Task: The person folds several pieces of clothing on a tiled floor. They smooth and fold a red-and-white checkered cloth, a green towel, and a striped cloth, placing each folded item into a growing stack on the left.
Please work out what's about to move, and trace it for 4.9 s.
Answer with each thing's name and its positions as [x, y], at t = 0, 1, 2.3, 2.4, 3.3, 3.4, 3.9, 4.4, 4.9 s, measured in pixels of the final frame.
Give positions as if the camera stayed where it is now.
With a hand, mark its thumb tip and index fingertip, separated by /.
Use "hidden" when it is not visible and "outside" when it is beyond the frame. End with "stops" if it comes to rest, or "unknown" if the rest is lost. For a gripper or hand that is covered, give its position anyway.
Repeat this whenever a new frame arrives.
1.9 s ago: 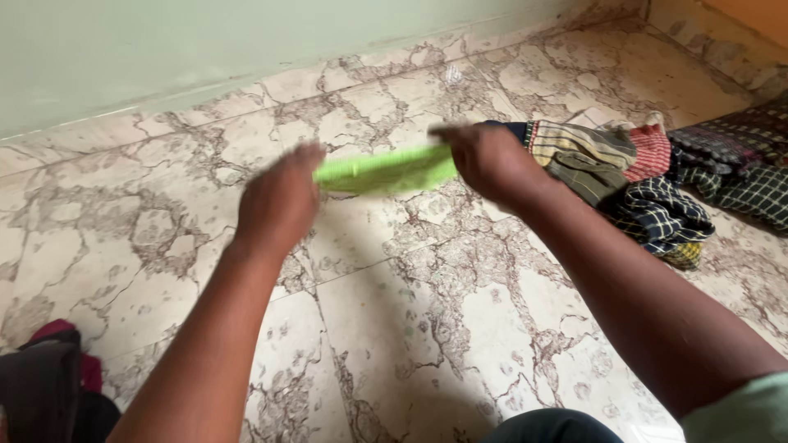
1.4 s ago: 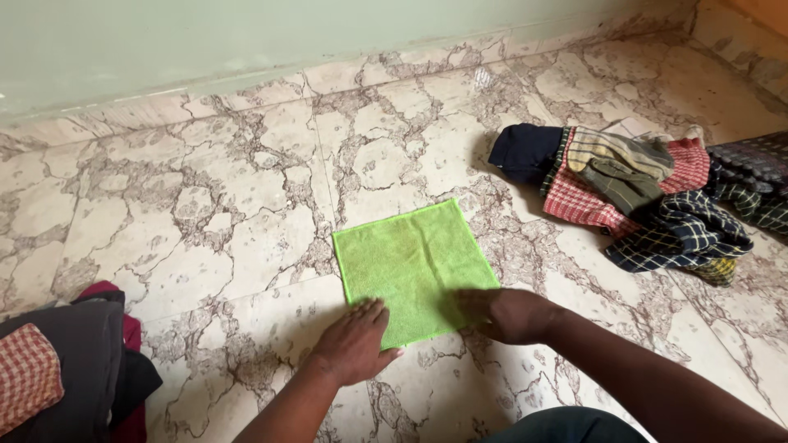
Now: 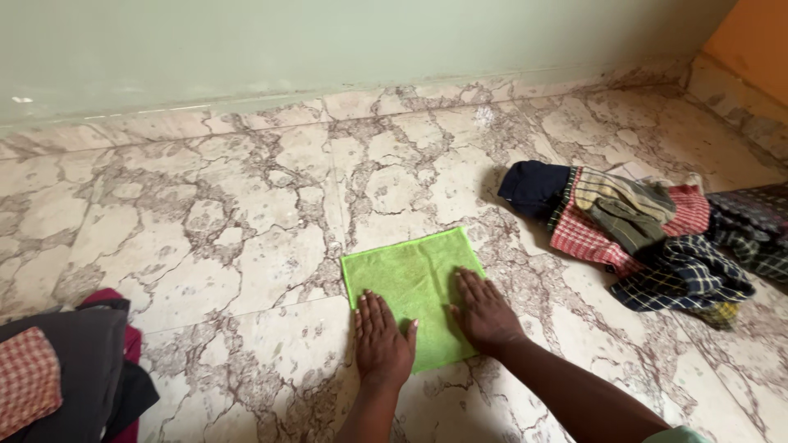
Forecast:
left hand: [414, 318]/[375, 293] [412, 283]/[378, 257] [399, 306]/[365, 281] [397, 310]/[364, 282] [422, 352]/[390, 314] [420, 354]/[389, 315] [418, 375]/[386, 326] [386, 371]/[385, 359] [381, 369]/[386, 360]
right hand: [449, 302]/[460, 270] [421, 264]/[427, 238] [446, 279]/[451, 251] [460, 276]/[464, 254] [419, 325]/[426, 286] [412, 334]/[416, 293] [483, 310]/[490, 289] [499, 335]/[508, 324] [501, 322]/[508, 329]

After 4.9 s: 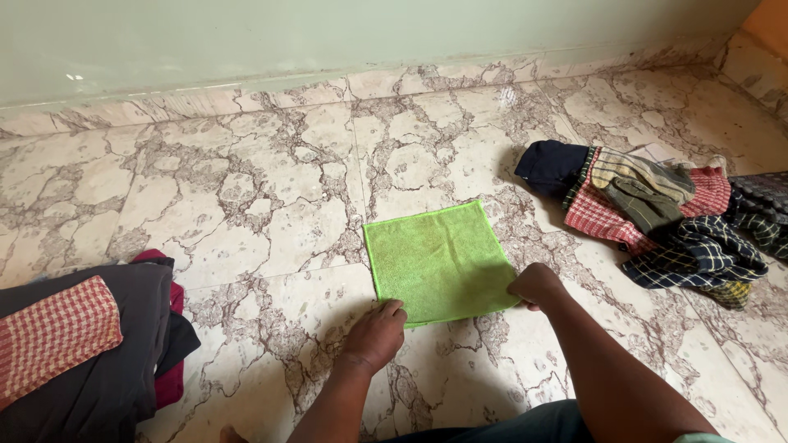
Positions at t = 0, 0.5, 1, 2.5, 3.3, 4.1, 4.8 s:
green towel: [440, 262] [447, 286] [437, 266] [428, 260] [427, 258] [433, 256] [433, 256]
left hand: [396, 323]/[401, 316] [396, 321]/[400, 313] [372, 266]/[372, 263] [369, 256]/[363, 254] [377, 258]/[365, 245] [383, 256]/[378, 245] [425, 271]/[402, 245]
right hand: [511, 291]/[517, 297] [528, 279]/[531, 281] [500, 229]/[494, 233] [436, 250]/[438, 237] [427, 255]/[430, 234] [424, 253]/[430, 231] [449, 248]/[459, 227]

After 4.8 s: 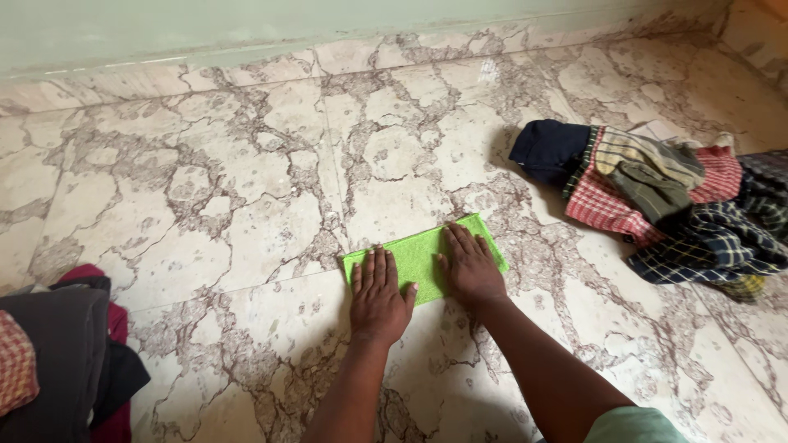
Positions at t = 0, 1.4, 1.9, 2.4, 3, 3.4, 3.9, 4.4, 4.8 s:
green towel: [422, 261] [422, 261] [422, 261] [424, 263] [416, 266] [381, 263] [377, 269] [374, 267] [379, 278]
left hand: [413, 281]/[385, 250] [416, 281]/[389, 249] [431, 288]/[419, 256] [413, 304]/[390, 274] [400, 289]/[386, 275] [343, 257]/[365, 267] [352, 273]/[349, 265] [347, 278]/[338, 267] [356, 276]/[351, 274]
right hand: [439, 254]/[449, 227] [450, 252]/[459, 226] [436, 269]/[432, 243] [484, 260]/[510, 253] [463, 251]/[471, 239] [387, 281]/[394, 265] [352, 323]/[355, 286] [365, 308]/[371, 272] [389, 307]/[401, 268]

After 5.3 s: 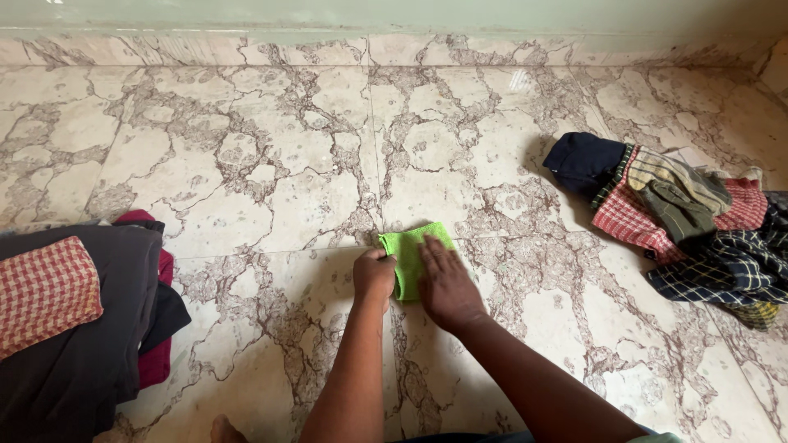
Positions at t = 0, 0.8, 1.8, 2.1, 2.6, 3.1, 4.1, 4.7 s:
green towel: [412, 258] [421, 256] [416, 256] [413, 237] [413, 237] [413, 237] [425, 247] [426, 257]
left hand: [395, 256]/[390, 253] [397, 254]/[398, 255] [389, 261]/[371, 249] [422, 277]/[411, 243] [421, 277]/[406, 245] [423, 264]/[411, 234] [423, 270]/[404, 246] [417, 227]/[410, 248]
right hand: [419, 275]/[424, 241] [458, 271]/[440, 244] [436, 293]/[432, 256] [428, 264]/[424, 236] [427, 259]/[429, 228] [431, 266]/[423, 236] [453, 256]/[456, 239] [438, 253]/[439, 240]

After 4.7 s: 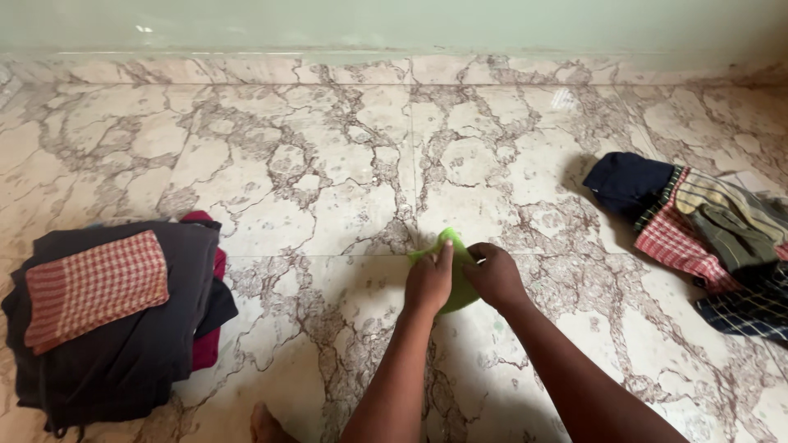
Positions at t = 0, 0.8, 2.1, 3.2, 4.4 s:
green towel: [456, 271] [434, 251] [145, 266] [59, 292] [53, 292]
left hand: [447, 241]/[440, 262] [424, 233]/[433, 239] [102, 259]/[117, 256] [41, 284]/[20, 270] [189, 239]/[147, 209]
right hand: [468, 268]/[469, 255] [450, 246]/[443, 236] [240, 277]/[245, 252] [93, 335]/[87, 288] [317, 269]/[334, 233]

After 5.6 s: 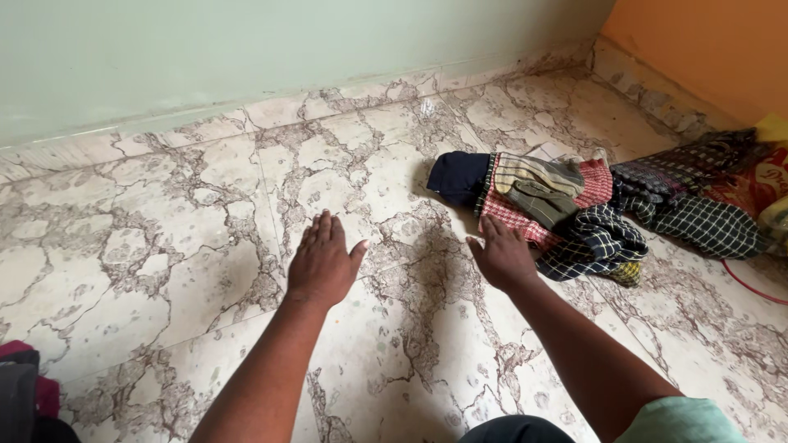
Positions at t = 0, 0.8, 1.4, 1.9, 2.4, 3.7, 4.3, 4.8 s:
olive and yellow striped cloth: [538, 188] [538, 188] [536, 179] [474, 195] [425, 292] [329, 250] [348, 330] [358, 344]
left hand: [364, 241]/[332, 215] [407, 239]/[375, 212] [438, 233]/[412, 203] [389, 237]/[388, 199] [393, 258]/[399, 250] [220, 236]/[226, 228] [277, 392]/[284, 403] [328, 356]/[301, 327]
right hand: [470, 239]/[486, 215] [491, 213]/[502, 191] [484, 208]/[493, 180] [427, 238]/[424, 214] [421, 257]/[412, 241] [387, 231]/[390, 219] [428, 332]/[429, 341] [386, 344]/[380, 309]

